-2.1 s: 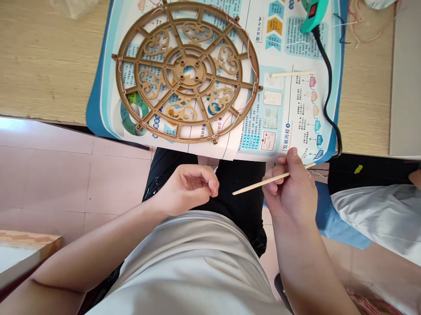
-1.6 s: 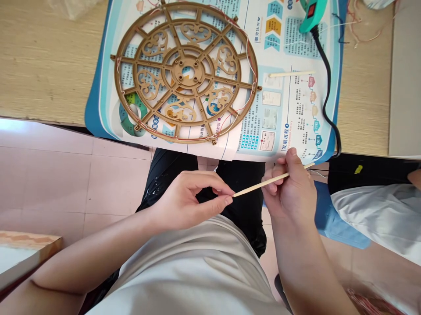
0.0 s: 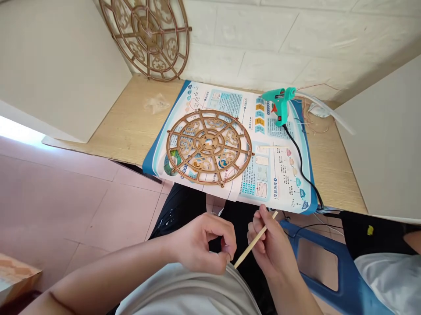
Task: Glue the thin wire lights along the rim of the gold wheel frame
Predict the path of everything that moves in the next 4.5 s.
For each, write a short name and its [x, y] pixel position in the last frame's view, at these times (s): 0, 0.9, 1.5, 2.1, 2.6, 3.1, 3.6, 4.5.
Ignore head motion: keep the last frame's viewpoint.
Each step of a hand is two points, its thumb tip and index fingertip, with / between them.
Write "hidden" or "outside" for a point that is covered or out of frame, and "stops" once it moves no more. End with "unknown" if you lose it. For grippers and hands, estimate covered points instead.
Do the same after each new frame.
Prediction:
long wooden stick: [256, 239] [290, 233] [284, 225] [280, 174] [271, 166] [228, 178] [231, 175] [248, 130]
gold wheel frame: [209, 143] [209, 143] [207, 138] [202, 138] [219, 136] [215, 129] stops
left hand: [226, 264]/[225, 263] [247, 232]/[224, 223] [207, 180]/[215, 177] [207, 178]/[217, 178] [207, 175]/[220, 176] [203, 167]/[212, 170] stops
right hand: [261, 204]/[253, 217] [312, 211]/[288, 214] [293, 201]/[277, 208] [262, 167]/[269, 189] [269, 164]/[265, 158] [223, 173]/[217, 171] [223, 170]/[219, 173] [234, 112]/[241, 150]

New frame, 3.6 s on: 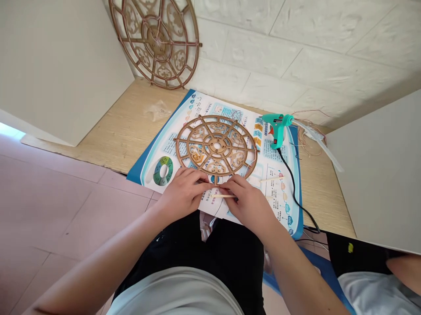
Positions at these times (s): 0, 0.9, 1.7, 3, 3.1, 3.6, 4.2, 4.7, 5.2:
long wooden stick: [232, 196] [261, 163] [245, 155] [246, 155] [248, 156] [247, 159] [243, 155] stops
right hand: [224, 190]/[220, 192] [250, 146]/[249, 179] [235, 144]/[239, 173] [237, 151]/[240, 173] [238, 151]/[241, 173] [231, 160]/[235, 176] [234, 160]/[232, 177] [230, 151]/[231, 174] [235, 150]/[234, 175]

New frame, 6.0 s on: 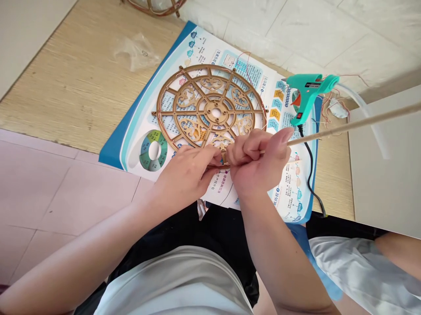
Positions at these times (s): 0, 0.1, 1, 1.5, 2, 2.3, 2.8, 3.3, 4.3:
gold wheel frame: [216, 112] [215, 113] [219, 112] [221, 111] [224, 112] stops
left hand: [213, 168]/[219, 163] [214, 168]/[220, 163] [216, 169]/[226, 173] [214, 169]/[227, 173] [217, 170]/[227, 174] [215, 169]/[230, 172] [215, 170]/[230, 171] [215, 170]/[229, 171] [211, 167]/[215, 165]
right hand: [297, 118]/[260, 162] [307, 126]/[257, 162] [316, 127]/[259, 166] [329, 128]/[262, 164] [337, 133]/[262, 165] [352, 136]/[264, 165] [340, 133]/[264, 165] [339, 133]/[264, 165] [346, 134]/[265, 164]

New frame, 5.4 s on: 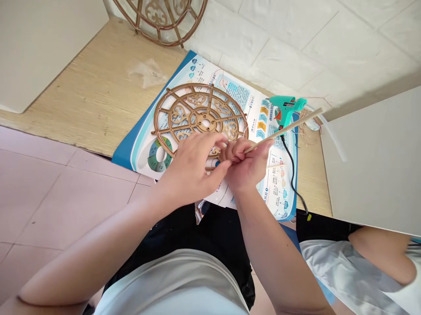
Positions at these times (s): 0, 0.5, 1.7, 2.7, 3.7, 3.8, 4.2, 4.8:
long wooden stick: [262, 143] [268, 120] [258, 106] [256, 109] [259, 118] [256, 118] [258, 117] [251, 119]
gold wheel frame: [205, 123] [205, 123] [214, 111] [214, 112] [216, 113] [217, 113] stops
left hand: [226, 161]/[231, 143] [280, 123]/[288, 129] [265, 114]/[279, 94] [271, 109]/[284, 93] [261, 128]/[278, 113] [261, 127]/[278, 113] [260, 128]/[276, 119] [254, 130]/[262, 127]
right hand: [274, 130]/[243, 161] [246, 153]/[243, 151] [235, 166]/[229, 159] [235, 162]/[228, 160] stops

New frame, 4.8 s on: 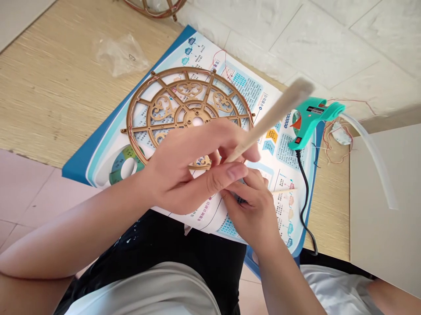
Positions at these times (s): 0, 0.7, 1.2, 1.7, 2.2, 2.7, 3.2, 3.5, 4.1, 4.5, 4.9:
long wooden stick: [240, 149] [248, 166] [252, 161] [260, 160] [260, 155] [262, 151] [261, 152] [259, 151] [261, 152] stops
left hand: [243, 169]/[256, 168] [246, 178]/[249, 186] [248, 176]/[242, 184] [246, 169]/[249, 177] [250, 167]/[235, 184] [257, 169]/[228, 185] [259, 171]/[233, 185] [257, 171]/[257, 176] [255, 171]/[253, 172] [254, 171]/[253, 173] [257, 169]/[250, 174]
right hand: [223, 183]/[213, 186] [224, 187]/[214, 185] [226, 190]/[216, 185] [225, 185]/[227, 178] [233, 178]/[234, 170] [239, 175]/[235, 166] [244, 173]/[237, 167] [245, 172]/[236, 170] [249, 169]/[238, 179] unknown

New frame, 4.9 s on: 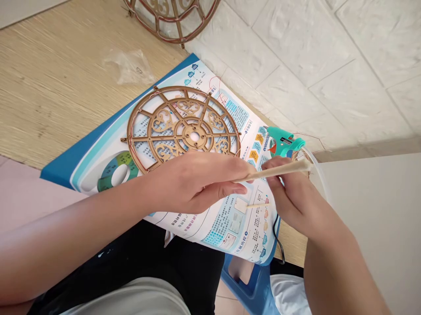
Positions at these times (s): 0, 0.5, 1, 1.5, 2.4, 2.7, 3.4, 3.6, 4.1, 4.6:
long wooden stick: [250, 177] [245, 173] [238, 177] [242, 172] [244, 173] [253, 176] [245, 164] [242, 165] [241, 168] [253, 175]
gold wheel frame: [194, 136] [194, 136] [194, 136] [194, 136] [194, 136] [194, 136] [194, 136] [187, 142] [185, 140] [189, 128]
teal hot glue gun: [284, 144] [284, 144] [288, 141] [272, 242] [291, 209] [309, 188] [278, 194] stops
left hand: [246, 190]/[240, 191] [247, 188]/[239, 191] [244, 193]/[248, 189] [244, 187]/[254, 185] [242, 190]/[265, 187] [250, 197]/[287, 181] [173, 251]/[150, 288] [185, 230]/[190, 234] [193, 205]/[199, 208] [182, 193]/[198, 192]
right hand: [269, 174]/[266, 180] [279, 178]/[289, 204] [276, 139]/[277, 143] [247, 227]/[247, 232] [262, 197]/[258, 204] [235, 187]/[255, 176] [220, 184]/[230, 179] [221, 183]/[228, 180] [221, 184]/[226, 182] [227, 184]/[229, 187]

